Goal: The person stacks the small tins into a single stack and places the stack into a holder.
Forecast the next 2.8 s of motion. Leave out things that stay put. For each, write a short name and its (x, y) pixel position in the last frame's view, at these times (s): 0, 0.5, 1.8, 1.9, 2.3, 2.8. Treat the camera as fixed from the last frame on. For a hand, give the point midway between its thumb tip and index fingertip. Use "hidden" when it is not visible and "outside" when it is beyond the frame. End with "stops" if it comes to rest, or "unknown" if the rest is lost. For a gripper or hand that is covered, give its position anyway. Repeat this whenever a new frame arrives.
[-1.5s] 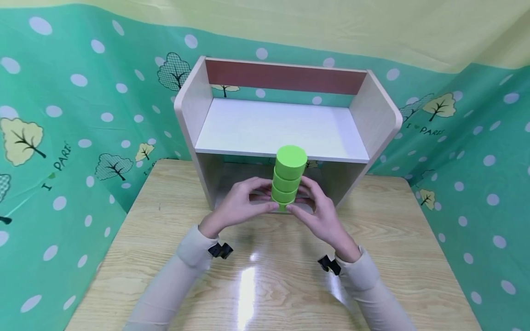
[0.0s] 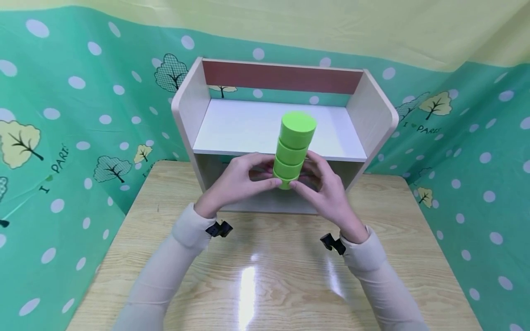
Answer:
stack of green round tins: (293, 148) (297, 132) (291, 110) (291, 110) (290, 107) (290, 103)
left hand: (278, 173) (281, 161) (279, 138) (279, 137) (279, 134) (275, 132)
right hand: (294, 168) (297, 154) (291, 129) stops

